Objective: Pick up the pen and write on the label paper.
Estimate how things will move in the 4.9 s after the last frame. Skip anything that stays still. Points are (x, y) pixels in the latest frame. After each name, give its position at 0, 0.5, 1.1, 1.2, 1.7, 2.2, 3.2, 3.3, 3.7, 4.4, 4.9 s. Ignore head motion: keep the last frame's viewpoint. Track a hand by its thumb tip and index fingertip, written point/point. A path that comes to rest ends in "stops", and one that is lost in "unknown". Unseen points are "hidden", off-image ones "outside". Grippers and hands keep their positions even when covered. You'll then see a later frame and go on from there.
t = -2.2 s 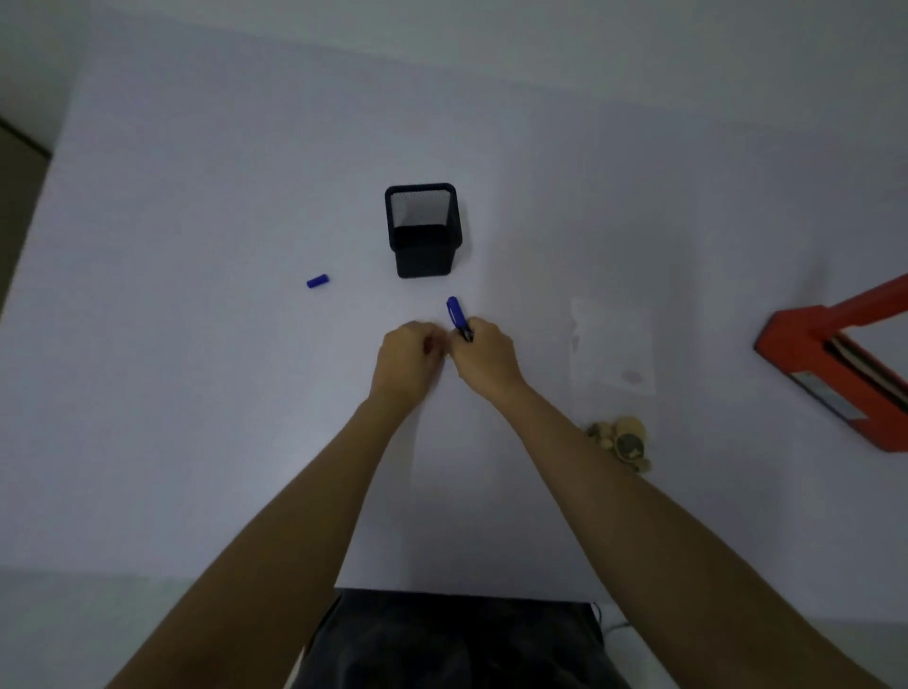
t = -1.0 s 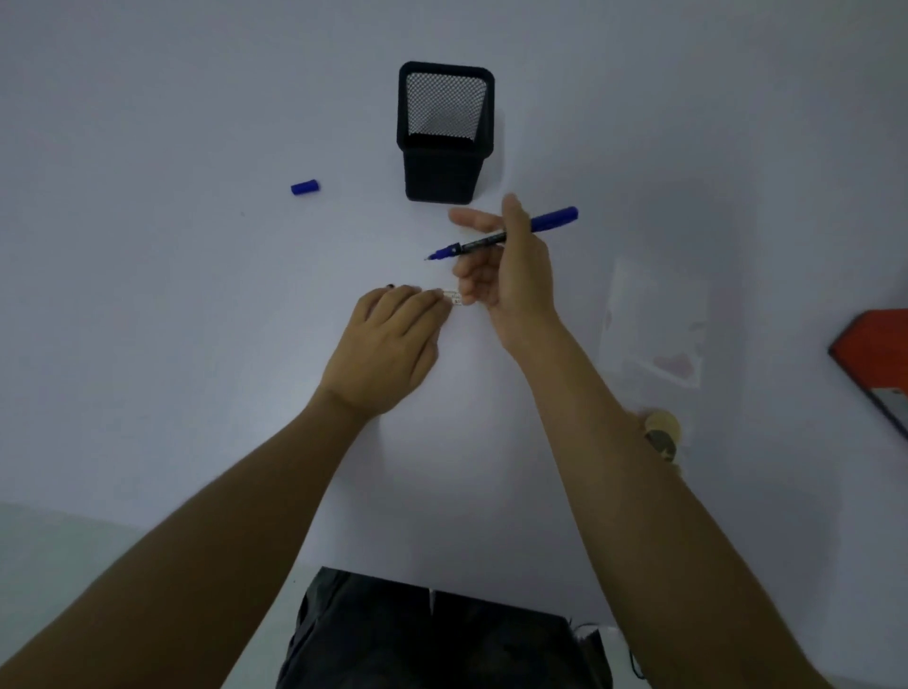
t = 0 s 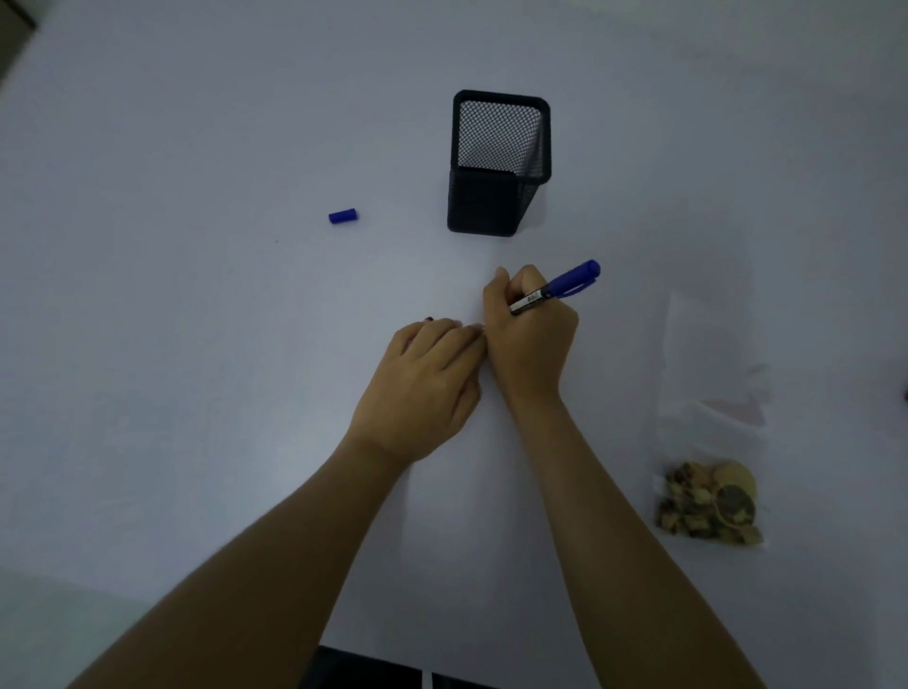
blue marker pen: (545, 293) (560, 294) (562, 297) (560, 296) (559, 296) (557, 292) (563, 295) (561, 292) (565, 289) (566, 292) (564, 297)
right hand: (505, 273)/(506, 305) (513, 276)/(512, 307) (513, 274)/(511, 305) (512, 276)/(510, 306) (521, 275)/(518, 307) (514, 277)/(517, 312) (526, 275)/(526, 311) (524, 276)/(524, 312) (527, 277)/(526, 309) (531, 277)/(528, 308) (528, 276)/(521, 310)

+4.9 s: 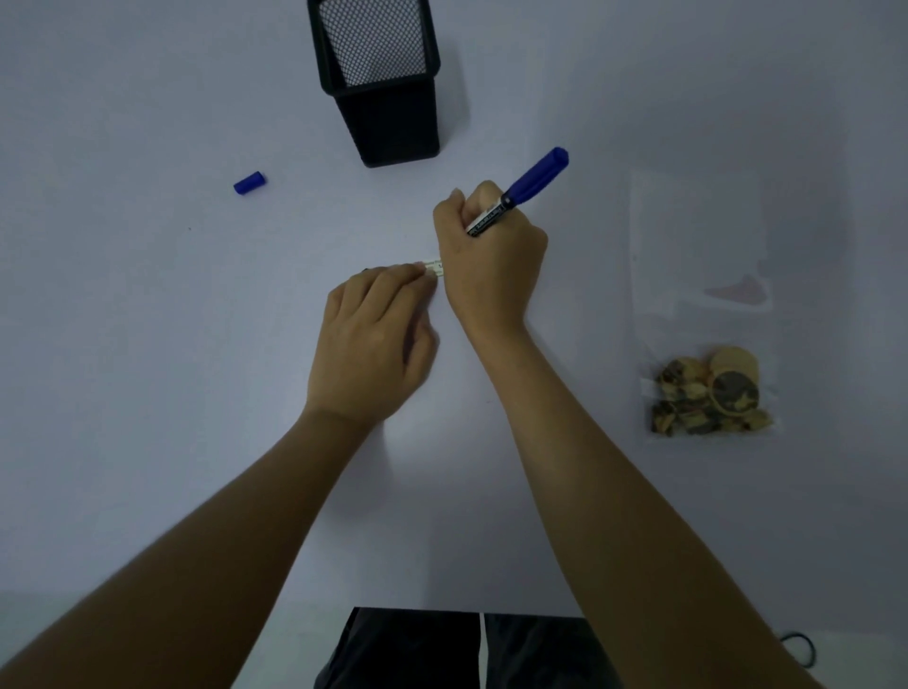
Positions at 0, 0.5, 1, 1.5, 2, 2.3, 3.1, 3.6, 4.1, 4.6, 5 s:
blue marker pen: (502, 206) (498, 204) (515, 205) (582, 194) (554, 201) (542, 201) (604, 177) (642, 124) hidden hidden hidden
left hand: (422, 313)/(423, 276) (422, 315)/(422, 278) (422, 315)/(423, 278) (423, 315)/(421, 275) (424, 316)/(423, 272) (425, 317)/(424, 279) (344, 245)/(339, 207) (241, 193)/(249, 193) unknown
right hand: (458, 193)/(458, 234) (458, 200)/(461, 235) (474, 199)/(472, 234) (505, 205)/(528, 231) (492, 222)/(524, 233) (484, 221)/(509, 233) (518, 175)/(537, 214) (508, 88)/(486, 123) unknown

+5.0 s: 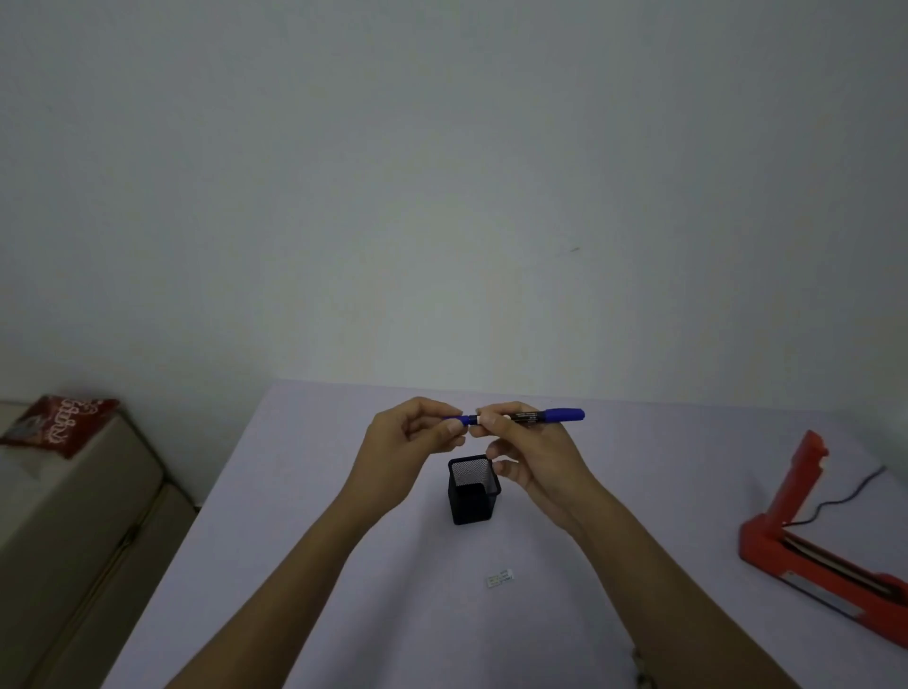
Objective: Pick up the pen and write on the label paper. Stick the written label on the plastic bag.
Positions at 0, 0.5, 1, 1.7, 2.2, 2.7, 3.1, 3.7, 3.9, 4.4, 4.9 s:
blue marker pen: (522, 418) (534, 429) (511, 442) (491, 488) (479, 488) stops
small blue pen cap: (465, 420) (486, 431) (472, 448) hidden hidden hidden hidden hidden hidden hidden hidden
small white label: (498, 578) (498, 578) (498, 578) (498, 578) (498, 578) (501, 577) (505, 551) (504, 486) (508, 488) (516, 488) (516, 489)
left hand: (453, 423)/(458, 416) (477, 432)/(479, 429) (459, 444)/(457, 437) (448, 508)/(449, 509) (466, 548)/(467, 554) (492, 559)/(489, 568) (499, 548)/(500, 549) (506, 485)/(507, 475) (511, 490)/(509, 474) (519, 489)/(516, 478) (510, 486)/(515, 474)
right hand: (483, 416)/(477, 415) (499, 424)/(490, 427) (525, 433)/(521, 435) (493, 484)/(501, 474) (528, 575)/(514, 561) (528, 592)/(511, 563) (514, 551)/(511, 546) (507, 484)/(505, 484) (512, 486)/(508, 488) (522, 487)/(515, 492) (524, 486)/(516, 490)

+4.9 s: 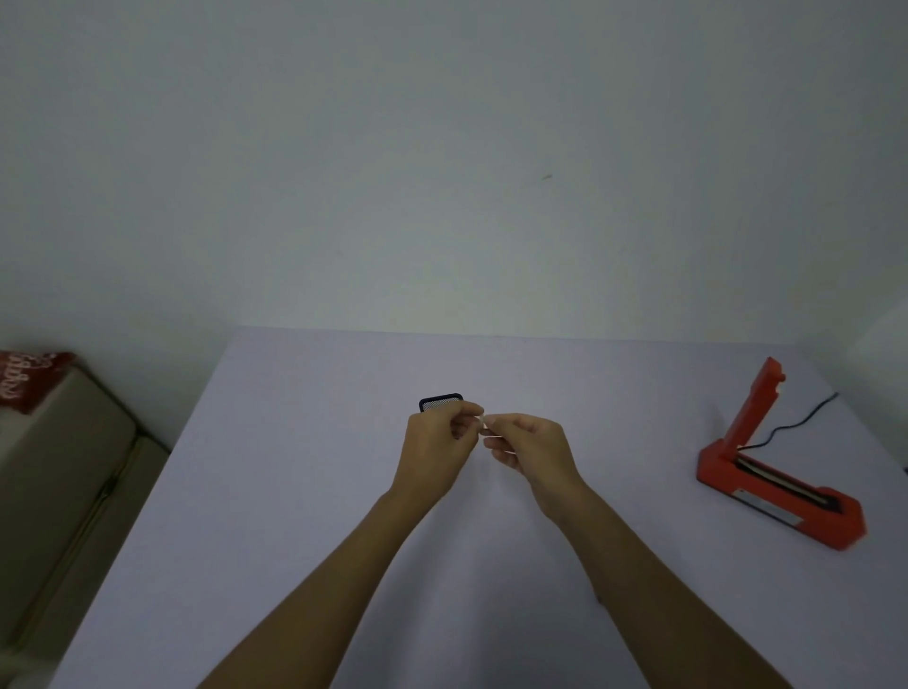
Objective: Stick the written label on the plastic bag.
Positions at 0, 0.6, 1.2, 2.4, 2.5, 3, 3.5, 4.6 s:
small white label: (481, 422) (474, 427) (481, 426) (565, 450) (574, 446) (618, 450) (621, 486) (593, 506)
white label backing strip: hidden (463, 420) (454, 421) (430, 521) stops
left hand: (475, 419)/(480, 407) (457, 423)/(461, 403) (439, 422)/(450, 410) (555, 450)/(563, 439) (565, 443)/(572, 435) (603, 446)/(605, 442) (607, 480)/(609, 481) (589, 499)/(574, 495)
right hand: (488, 419)/(480, 422) (479, 425)/(468, 427) (492, 426)/(479, 426) (575, 448)/(566, 449) (585, 442)/(572, 444) (636, 449)/(633, 439) (629, 488)/(630, 492) (603, 501)/(603, 511)

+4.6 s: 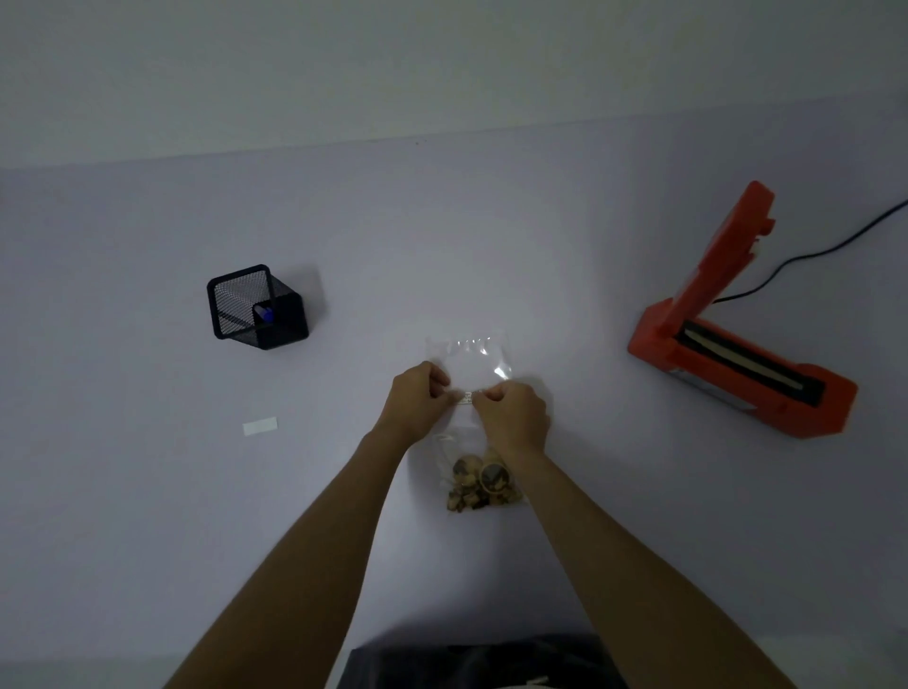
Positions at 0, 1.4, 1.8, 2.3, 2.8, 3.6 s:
small white label: (467, 398) (470, 396) (471, 398) (471, 398) (467, 398) (435, 245)
clear plastic bag of dried slices: (475, 425) (475, 425) (475, 425) (475, 425) (479, 421) (446, 279)
left hand: (460, 391)/(446, 383) (453, 390)/(445, 384) (462, 404)/(445, 385) (455, 392)/(445, 384) (455, 455)/(439, 405) (411, 299)/(403, 272)
right hand: (476, 393)/(477, 404) (487, 392)/(509, 390) (484, 404)/(509, 390) (494, 391)/(510, 388) (501, 454)/(513, 398) (465, 300)/(476, 257)

